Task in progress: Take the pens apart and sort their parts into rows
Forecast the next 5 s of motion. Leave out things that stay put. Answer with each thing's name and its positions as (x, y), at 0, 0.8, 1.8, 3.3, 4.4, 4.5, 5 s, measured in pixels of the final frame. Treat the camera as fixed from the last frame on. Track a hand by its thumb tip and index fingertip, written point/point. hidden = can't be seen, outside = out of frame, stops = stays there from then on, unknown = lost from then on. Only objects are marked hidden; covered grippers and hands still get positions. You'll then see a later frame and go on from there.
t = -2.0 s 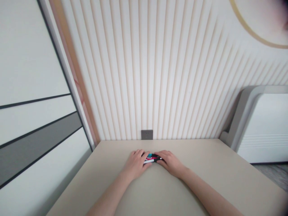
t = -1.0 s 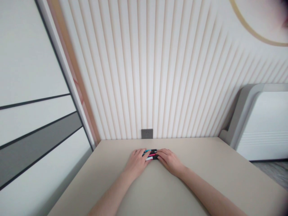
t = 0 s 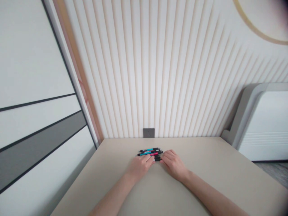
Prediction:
white pen barrel: (152, 158) (154, 176) (155, 165) (155, 165) (157, 170) (156, 168) (154, 165)
black pen grip: (158, 157) (160, 176) (167, 165) (167, 166) (174, 173) (176, 172) (178, 169)
left hand: (153, 163)/(153, 160) (153, 176)/(156, 172) (147, 168)/(147, 167) (146, 167)/(147, 166) (148, 170)/(150, 170) (147, 170)/(150, 169) (146, 168)/(147, 167)
right hand: (161, 162)/(162, 164) (164, 178)/(162, 181) (172, 167)/(169, 167) (171, 167)/(167, 165) (170, 174)/(168, 175) (171, 173)/(167, 174) (174, 169)/(173, 171)

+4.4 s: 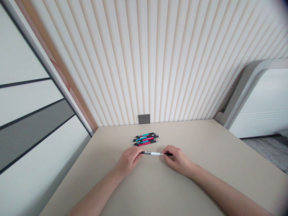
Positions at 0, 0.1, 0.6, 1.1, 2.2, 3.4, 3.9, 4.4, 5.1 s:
white pen barrel: (151, 154) (150, 151) (149, 149) (151, 157) (148, 163) stops
black pen grip: (168, 154) (170, 154) (172, 151) hidden (174, 149) (172, 150) (160, 159) hidden hidden
thin white ink refill: (162, 154) (162, 153) (163, 150) (161, 150) (161, 150) (165, 149) (155, 159) (152, 150) (157, 154)
left hand: (143, 154)/(145, 153) (142, 154)/(144, 153) (141, 153)/(142, 151) (145, 160)/(145, 159) (142, 153)/(139, 161) (151, 168)/(151, 161) (149, 160)/(149, 160) (141, 150)/(143, 151) (145, 156)/(149, 153)
right hand: (164, 156)/(162, 157) (165, 155)/(162, 155) (168, 151)/(167, 153) (162, 162)/(156, 154) (161, 161)/(158, 162) (169, 150)/(168, 148) (160, 160)/(158, 159) (171, 148)/(166, 148) (165, 157)/(162, 159)

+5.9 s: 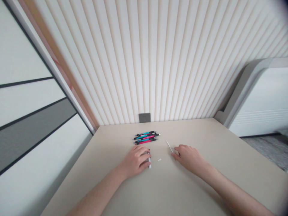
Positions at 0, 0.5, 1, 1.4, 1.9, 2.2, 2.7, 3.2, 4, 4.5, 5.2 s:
black pen grip: hidden (172, 156) (175, 151) (177, 148) (177, 154) (178, 153) (181, 149) (185, 143) (182, 146) (182, 152) (177, 139)
thin white ink refill: (170, 148) (169, 156) stops
small metal spring: hidden hidden (171, 158) (171, 158) (171, 158) (172, 157) (174, 152) stops
left hand: (150, 164)/(152, 158) (150, 163)/(152, 158) (150, 162)/(152, 157) (150, 161)/(152, 157) (150, 161)/(152, 159) (150, 161)/(152, 159) (149, 160)/(152, 158) (139, 148)/(145, 142) (140, 148)/(142, 147) (140, 147)/(143, 145) (138, 146)/(140, 146)
right hand: (174, 153)/(177, 155) (172, 157)/(163, 149) (172, 146)/(168, 146) (177, 148)/(169, 146) (172, 163)/(170, 157) (174, 160)/(171, 158) (175, 155)/(174, 150) (184, 145)/(177, 144) (181, 149)/(176, 146) (179, 149)/(176, 147) (178, 141)/(173, 138)

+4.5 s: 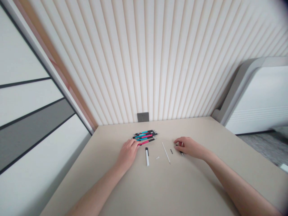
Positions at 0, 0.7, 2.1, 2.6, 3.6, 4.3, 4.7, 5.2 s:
black pen grip: (180, 149) (175, 137) (157, 165) (156, 164) (138, 164) stops
silver pen tip cone: (183, 155) hidden (161, 157) (162, 156) (178, 148) (179, 149) (180, 150) hidden
left hand: (139, 146)/(141, 144) (137, 145)/(139, 145) (152, 163)/(151, 166) (152, 161)/(151, 165) (139, 159)/(137, 164) (140, 162)/(137, 166) (136, 151)/(136, 153) (133, 148)/(135, 147)
right hand: (177, 147)/(174, 145) (176, 139)/(170, 136) (161, 156)/(162, 162) (162, 155)/(159, 156) (179, 148)/(178, 148) (181, 150)/(177, 148) (182, 141)/(178, 139) (176, 145)/(172, 144)

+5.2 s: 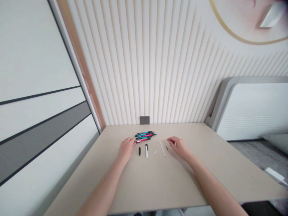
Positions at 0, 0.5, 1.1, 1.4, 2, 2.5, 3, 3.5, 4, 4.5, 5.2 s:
red pen barrel: (141, 141) (149, 143) (149, 143) (151, 145) (152, 146) (152, 147) (153, 146) (153, 147) (152, 146) stops
black pen grip with white refill: (149, 139) (159, 142) (158, 143) (160, 145) (161, 148) stops
left hand: (135, 143)/(137, 143) (141, 144)/(144, 143) (142, 145)/(144, 144) (143, 146)/(145, 145) (145, 148)/(147, 147) (146, 149)/(148, 147) (145, 146)/(146, 146) (147, 150)/(149, 146) (146, 148)/(147, 147) stops
right hand: (170, 141)/(167, 141) (164, 143)/(163, 149) (163, 144)/(160, 142) (163, 144)/(162, 151) (162, 146)/(159, 149) (160, 147)/(159, 150) (162, 146)/(162, 152) (161, 147)/(160, 151) (160, 147)/(158, 147) (160, 149)/(159, 145) (161, 147)/(158, 149)

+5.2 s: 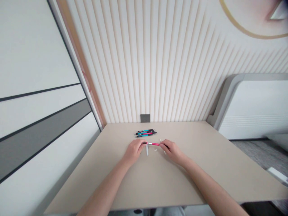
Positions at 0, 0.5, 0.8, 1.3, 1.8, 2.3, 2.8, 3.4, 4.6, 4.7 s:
red pen barrel: (152, 143) (145, 137) (147, 142) (148, 145) (147, 146) (144, 147) (144, 150) (143, 150) (144, 153) hidden
black pen grip with white refill: (163, 145) (165, 143) (165, 143) (164, 147) (170, 135) (179, 133) (177, 135) (175, 136) (184, 158) (182, 157)
left hand: (145, 145)/(147, 144) (140, 139)/(141, 136) (143, 141)/(145, 138) (144, 143)/(146, 142) (143, 142)/(144, 139) (141, 141)/(144, 138) (143, 144)/(146, 142) (143, 144)/(146, 142) (148, 152)/(152, 148) (151, 154)/(156, 151)
right hand: (161, 145)/(159, 147) (164, 144)/(163, 147) (164, 144)/(164, 147) (164, 147)/(163, 149) (170, 136)/(169, 138) (179, 134)/(177, 133) (177, 136)/(175, 136) (175, 136)/(173, 138) (184, 159)/(184, 163) (182, 159)/(180, 160)

